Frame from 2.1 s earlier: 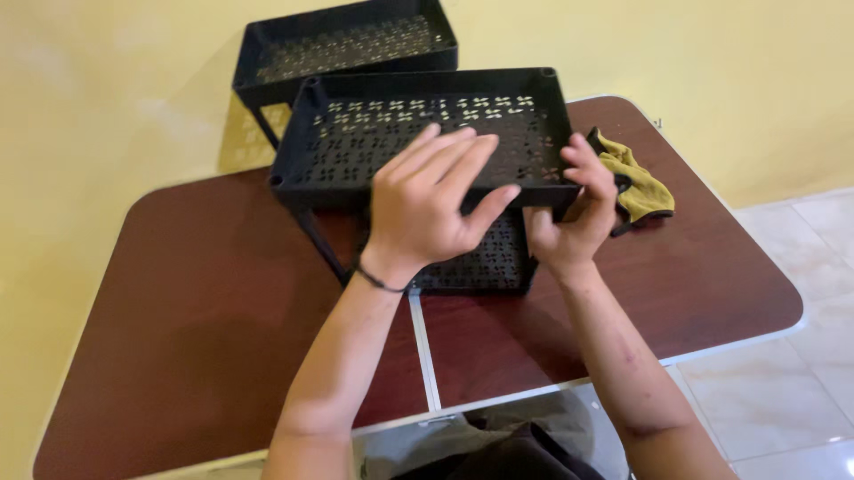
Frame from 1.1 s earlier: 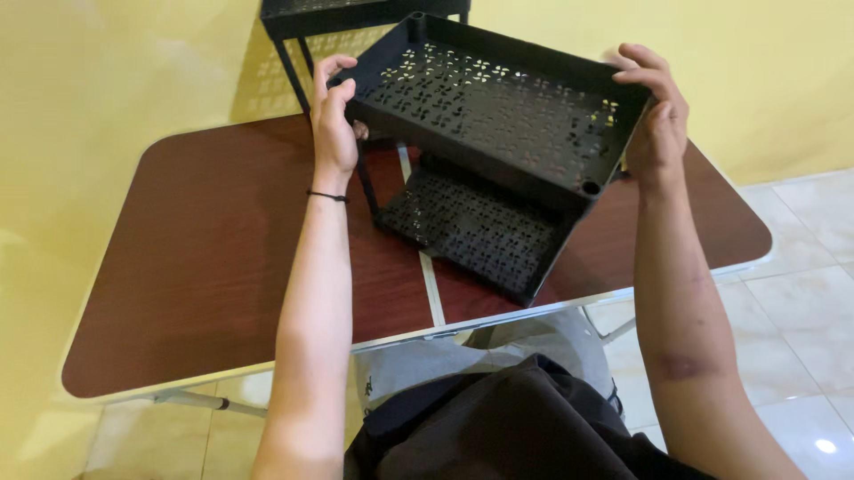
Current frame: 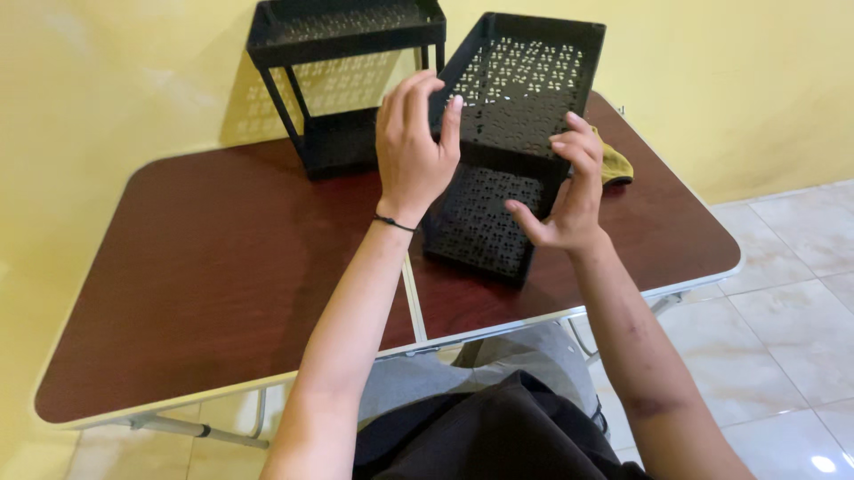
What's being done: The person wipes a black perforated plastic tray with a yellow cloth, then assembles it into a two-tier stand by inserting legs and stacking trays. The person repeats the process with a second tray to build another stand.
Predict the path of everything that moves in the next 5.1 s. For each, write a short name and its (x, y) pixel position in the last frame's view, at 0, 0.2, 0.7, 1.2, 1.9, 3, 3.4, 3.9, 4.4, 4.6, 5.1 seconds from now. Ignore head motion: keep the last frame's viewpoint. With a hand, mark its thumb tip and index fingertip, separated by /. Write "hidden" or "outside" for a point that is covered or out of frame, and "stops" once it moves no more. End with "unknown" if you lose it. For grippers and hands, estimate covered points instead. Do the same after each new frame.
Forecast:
black two-tier plastic stand: (507, 140) (507, 127) (508, 99) (500, 112) (500, 139) (460, 135) (466, 136) (472, 124) (555, 157) (571, 150) (548, 129)
left hand: (459, 98)/(441, 84) (525, 149)/(516, 120) (537, 237)/(528, 140) (532, 236)/(505, 153) (403, 110)/(389, 103) (354, 93)/(351, 104) (356, 95)/(353, 107) (348, 95)/(350, 98) (425, 99)/(424, 107) (447, 74)/(447, 86) (501, 149)/(509, 95)
right hand: (511, 192)/(558, 147) (514, 185)/(559, 145) (533, 171)/(562, 157) (538, 189)/(553, 155) (584, 108)/(637, 65) (561, 125)/(585, 114) (564, 129)/(586, 116) (574, 129)/(596, 110) (802, 206)/(729, 123) (761, 147)/(742, 84) (584, 178)/(659, 145)

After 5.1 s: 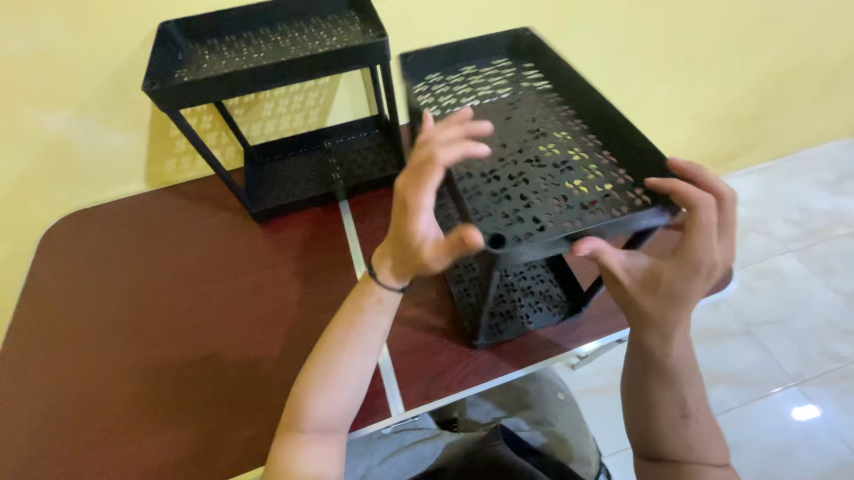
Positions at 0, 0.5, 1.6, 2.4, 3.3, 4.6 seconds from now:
black two-tier plastic stand: (531, 193) (494, 167) (504, 148) (503, 168) (452, 195) (394, 180)
left hand: (479, 233)/(481, 159) (422, 174)/(421, 187) (429, 169)/(432, 177) (413, 185)/(410, 159) (313, 227)/(299, 199) (285, 244)/(304, 241)
right hand: (578, 245)/(658, 196) (539, 247)/(599, 206) (558, 207)/(631, 179) (560, 215)/(594, 192) (571, 188)/(579, 163) (501, 189)/(495, 201)

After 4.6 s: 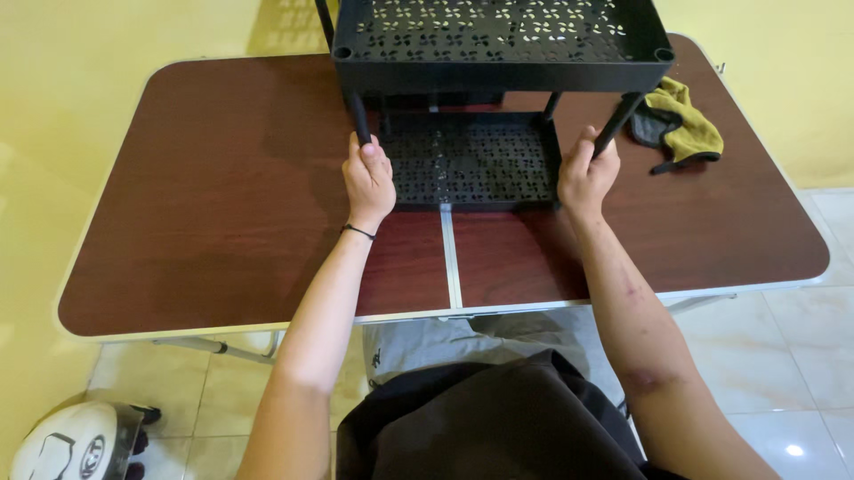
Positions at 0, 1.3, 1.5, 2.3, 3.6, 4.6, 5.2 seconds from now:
black two-tier plastic stand: (483, 100) (532, 122) (537, 134) (606, 146) (590, 177) (438, 119) (279, 106)
left hand: (367, 142)/(380, 146) (371, 137)/(348, 103) (530, 202)/(488, 139) (761, 226)/(725, 172) (630, 253)/(647, 212) (264, 137)/(276, 48) (160, 83)/(101, 48)
right hand: (590, 132)/(580, 144) (713, 171)/(682, 166) (690, 134)/(671, 119) (691, 210)/(661, 218) (646, 243)/(711, 224) (602, 82)/(644, 29) (425, 85)/(438, 34)

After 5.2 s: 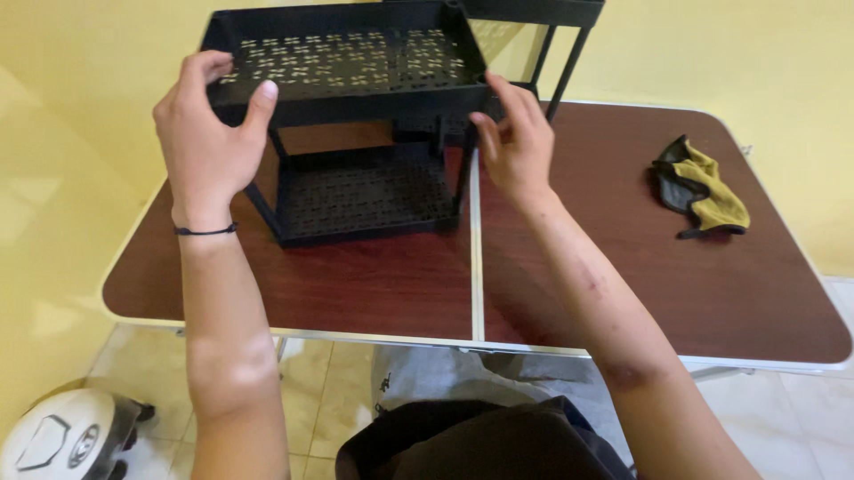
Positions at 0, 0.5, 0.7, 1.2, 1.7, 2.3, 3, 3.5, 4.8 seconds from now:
black two-tier plastic stand: (354, 120) (252, 117) (240, 113) (234, 132) stops
black two-tier plastic stand: (514, 47) (514, 47) (514, 47) (514, 47) (514, 47) outside (550, 27) (557, 32) (712, 79)
left hand: (266, 92)/(228, 62) (147, 95)/(104, 88) (139, 93)/(103, 96) (261, 99)/(245, 95) (429, 40)/(366, 6) (419, 53)/(394, 39) (616, 109)/(607, 67) (609, 134)/(613, 94) (520, 178)/(531, 149)
right hand: (475, 116)/(493, 75) (364, 99)/(370, 57) (355, 96)/(360, 55) (393, 82)/(404, 54) (574, 36)/(604, 19) (619, 92)/(621, 71) (604, 137)/(616, 134) (632, 150)/(649, 113) (586, 203)/(622, 186)

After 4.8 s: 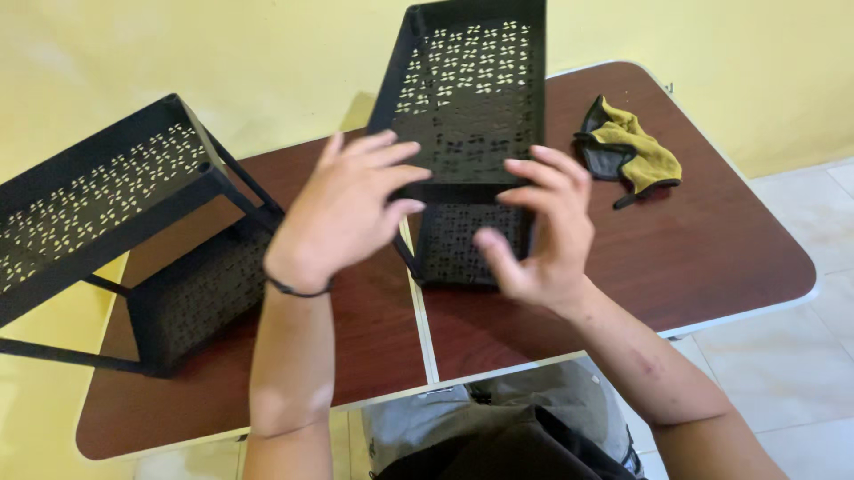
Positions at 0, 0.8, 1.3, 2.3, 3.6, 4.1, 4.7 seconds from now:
black two-tier plastic stand: (467, 147) (455, 139) (408, 97) (402, 85) (400, 86) (410, 123) (395, 108)
left hand: (423, 207)/(428, 174) (376, 100)/(358, 74) (338, 105)/(334, 112) (331, 109)/(322, 112) (517, 145)/(486, 175) (403, 99)/(379, 135) (351, 49)/(302, 9)
right hand: (486, 223)/(512, 199) (561, 91)/(562, 71) (520, 117)/(556, 82) (507, 116)/(544, 93) (564, 102)/(556, 81) (526, 127)/(565, 39) (479, 43)/outside

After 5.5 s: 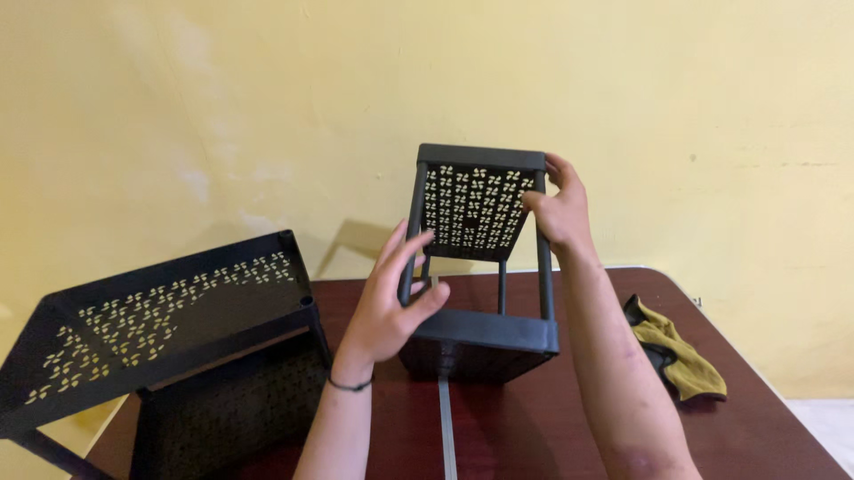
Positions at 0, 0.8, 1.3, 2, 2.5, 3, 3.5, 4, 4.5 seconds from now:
black two-tier plastic stand: (480, 264) (478, 262) (471, 277) (479, 272) (482, 274) (483, 277) (500, 266) (513, 313) (503, 295)
left hand: (441, 282)/(427, 233) (454, 311)/(429, 260) (438, 287)/(425, 259) (442, 277)/(430, 256) (430, 270)/(427, 252) (455, 263)/(432, 259) (430, 300)/(401, 245) (465, 341)/(411, 321) (449, 329)/(431, 300)
right hand: (527, 197)/(544, 152) (540, 199)/(552, 163) (521, 298)/(529, 265) (526, 295)/(539, 257) (529, 298)/(539, 277) (525, 293)/(530, 264) (625, 280)/(617, 264) (631, 363)/(639, 325) (587, 327)/(596, 321)

